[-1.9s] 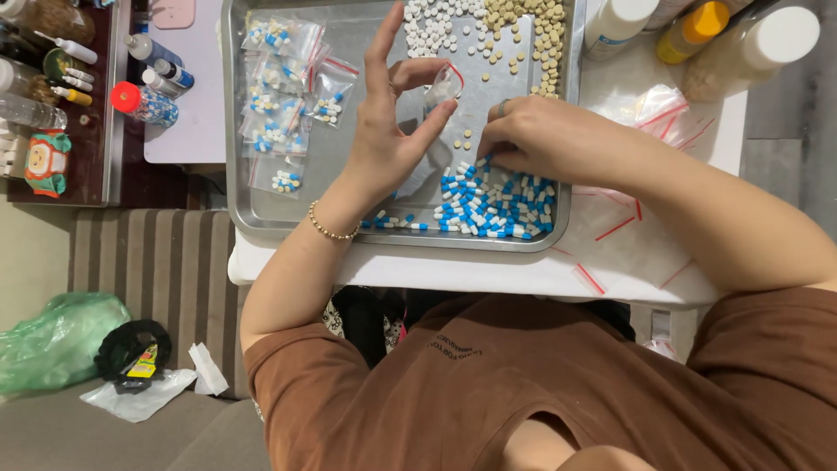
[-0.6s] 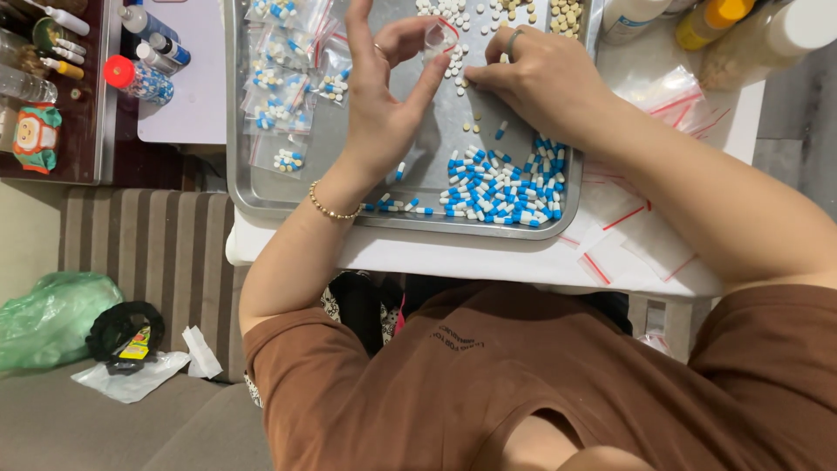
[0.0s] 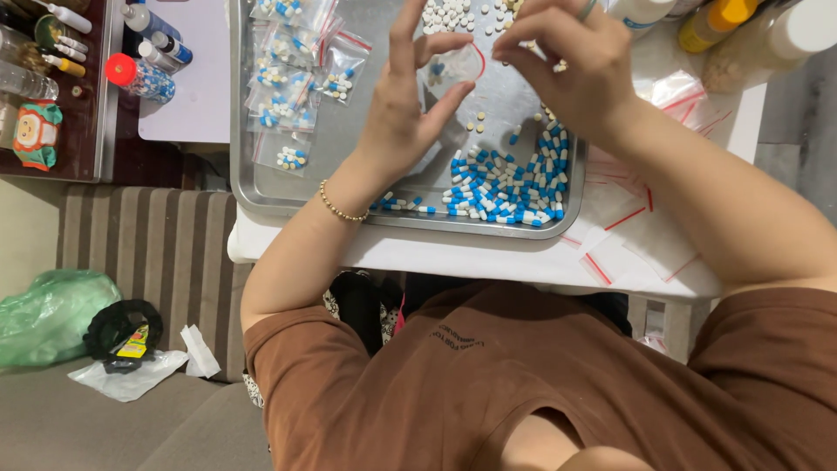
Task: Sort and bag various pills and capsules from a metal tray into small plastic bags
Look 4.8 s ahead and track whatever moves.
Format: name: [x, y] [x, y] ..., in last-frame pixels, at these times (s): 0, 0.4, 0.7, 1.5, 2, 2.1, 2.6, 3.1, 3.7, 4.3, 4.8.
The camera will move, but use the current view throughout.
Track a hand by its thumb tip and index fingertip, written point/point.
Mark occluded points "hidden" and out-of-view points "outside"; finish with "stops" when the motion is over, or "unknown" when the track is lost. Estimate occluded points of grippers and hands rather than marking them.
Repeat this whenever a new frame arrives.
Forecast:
small clear zip bag with red seal: [455, 65] [452, 59] [439, 55] [432, 59] [447, 72] [449, 67] [438, 59] [448, 75] [434, 57] [457, 76] [488, 48]
left hand: [473, 81]/outside [470, 78]/[423, 12] [462, 71]/outside [460, 68]/outside [473, 82]/[418, 6] [470, 76]/[415, 6] [457, 64]/[411, 8] [472, 82]/[424, 1] [451, 63]/[406, 3] [476, 83]/outside [478, 93]/outside
right hand: [498, 40]/[506, 46] [501, 35]/[500, 41] [487, 63]/[473, 33] [490, 57]/[490, 57] [479, 50]/[482, 50] [493, 39]/[481, 28] [490, 56]/[496, 52] [478, 49]/[485, 49] [479, 64]/[481, 67] [485, 57]/[478, 53] [524, 3]/[510, 30]

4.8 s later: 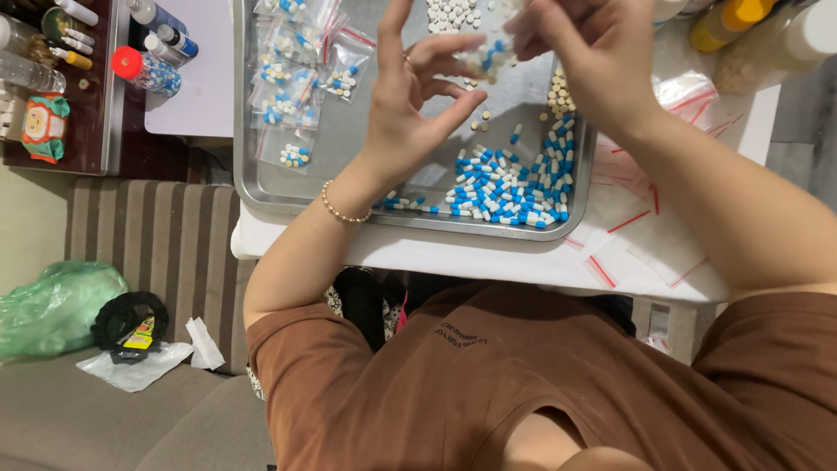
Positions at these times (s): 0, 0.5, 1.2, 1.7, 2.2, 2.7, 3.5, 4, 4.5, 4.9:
small clear zip bag with red seal: [493, 47] [497, 86] [490, 109] [491, 117] [493, 129] [317, 16] hidden hidden [321, 17] [321, 17]
small clear zip bag with red seal: hidden hidden hidden hidden hidden hidden hidden hidden [543, 38] [485, 63]
left hand: [482, 93]/outside [485, 102]/[495, 77] [480, 87]/[482, 78] [481, 100]/[481, 96] [481, 122]/[481, 115] [289, 13]/outside [347, 38]/[354, 23] [349, 31]/[349, 15] [466, 84]/[466, 59] [494, 86]/[481, 75]
right hand: [530, 1]/[516, 29] [503, 53]/[520, 7] [481, 98]/[503, 95] [483, 110]/[504, 102] [486, 123]/[501, 119] [477, 112]/[469, 108] [593, 148]/[601, 83] [657, 96]/[626, 84] [562, 40]/[563, 38] [506, 76]/[491, 46]

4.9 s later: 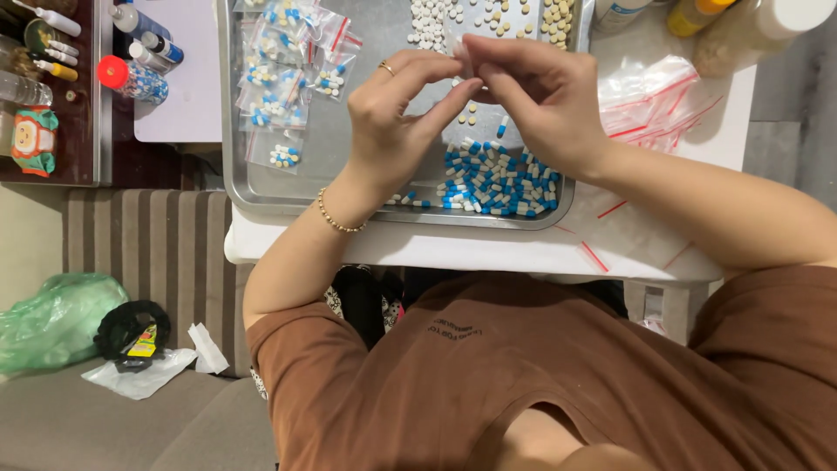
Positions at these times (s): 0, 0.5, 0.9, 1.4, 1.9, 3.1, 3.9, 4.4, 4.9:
small clear zip bag with red seal: [464, 59] [446, 53] [446, 49] [476, 62] hidden [425, 40] [446, 82] [435, 67] [436, 78]
left hand: [474, 82]/[461, 71] [466, 80]/[463, 79] [467, 82]/[465, 90] [478, 95]/[480, 67] [499, 111]/[508, 82] [431, 53]/[405, 13] [463, 103]/[448, 26] [452, 85]/[431, 20] [453, 92]/[436, 15]
right hand: [486, 71]/[470, 41] [469, 89]/[472, 49] [474, 75]/[475, 39] [488, 82]/[492, 39] [483, 92]/[486, 60] [502, 132]/[488, 126] [481, 74]/[471, 65] [497, 162]/[483, 160] [501, 146]/[482, 155]

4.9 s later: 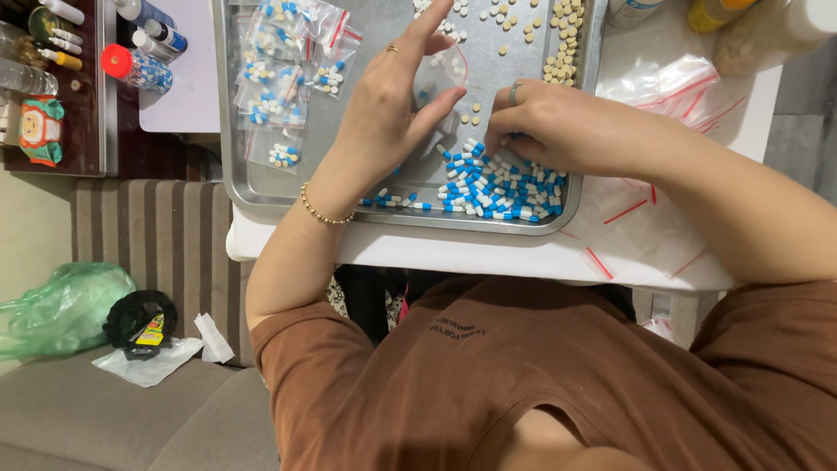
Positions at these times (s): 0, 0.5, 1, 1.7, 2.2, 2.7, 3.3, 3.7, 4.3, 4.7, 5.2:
small clear zip bag with red seal: [442, 75] [459, 94] [454, 90] [441, 72] [453, 85] [459, 99] [437, 39] [443, 56] [450, 76] [465, 95] [451, 80]
left hand: [460, 89]/[442, 8] [481, 109]/[468, 22] [478, 104]/[456, 12] [462, 82]/[436, 4] [477, 103]/[454, 11] [485, 112]/[469, 22] [445, 56]/outside [454, 69]/outside [470, 87]/[439, 1] [483, 110]/[460, 19] [485, 94]/[440, 30]
right hand: [509, 145]/[489, 154] [491, 78]/[492, 86] [482, 91]/[488, 93] [506, 155]/[490, 163] [520, 76]/[504, 83] [485, 90]/[490, 100] [505, 160]/[491, 156] [502, 140]/[484, 144] [504, 64]/[496, 69] [491, 77]/[481, 87] [481, 81]/[488, 75]

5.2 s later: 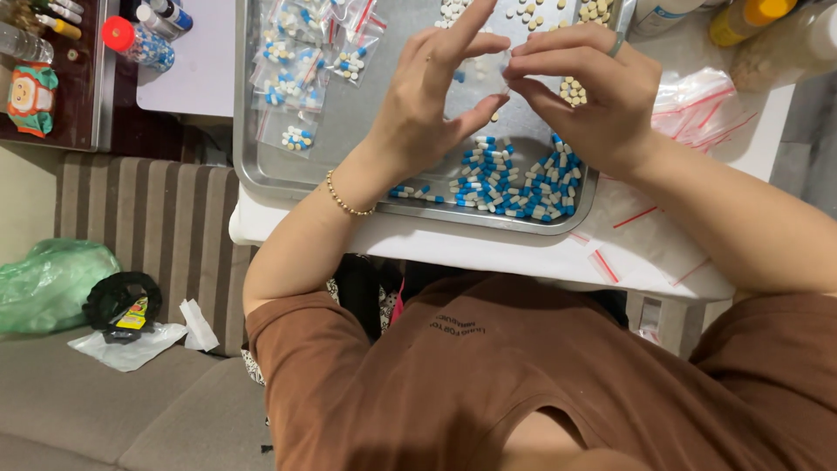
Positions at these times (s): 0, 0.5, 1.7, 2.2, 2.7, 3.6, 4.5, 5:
small clear zip bag with red seal: [480, 72] [476, 71] [474, 69] [455, 27] [470, 51] [473, 66] [456, 36] [462, 55]
left hand: [509, 91]/[479, 18] [503, 86]/[462, 17] [494, 77]/[496, 49] [469, 47]/[443, 31] [462, 31]/[490, 18] [502, 78]/[503, 31] [473, 53]/[452, 5] [481, 61]/[469, 28]
right hand: [510, 75]/[519, 69] [518, 58]/[520, 67] [497, 84]/[509, 73] [526, 82]/[531, 80] unknown

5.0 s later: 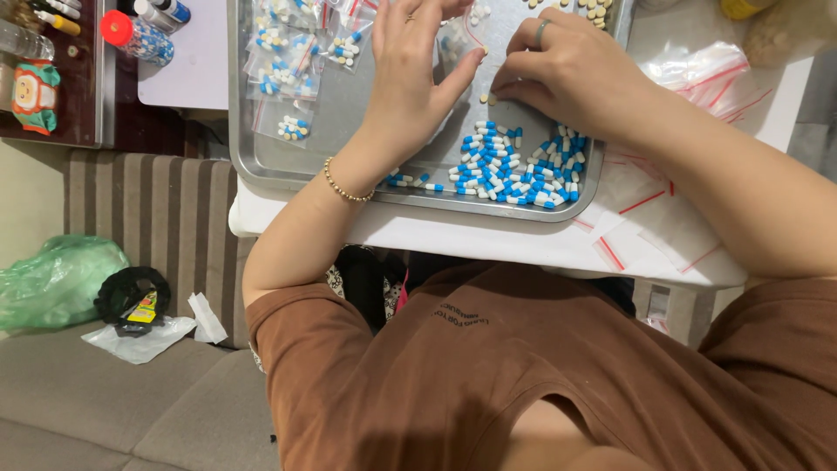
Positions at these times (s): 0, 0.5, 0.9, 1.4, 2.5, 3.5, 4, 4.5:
small clear zip bag with red seal: [459, 42] [474, 51] [454, 34] [468, 38] [462, 26] [448, 28] [442, 28] [434, 24]
round pale yellow tablet: [493, 99] [503, 38] hidden hidden hidden hidden hidden hidden
left hand: [479, 48]/[465, 13] [494, 68]/[495, 20] [474, 43]/outside [486, 58]/[480, 13] [474, 44]/[466, 4] unknown
right hand: [496, 89]/[500, 82] [505, 38]/[511, 33] [485, 104]/[490, 93] unknown

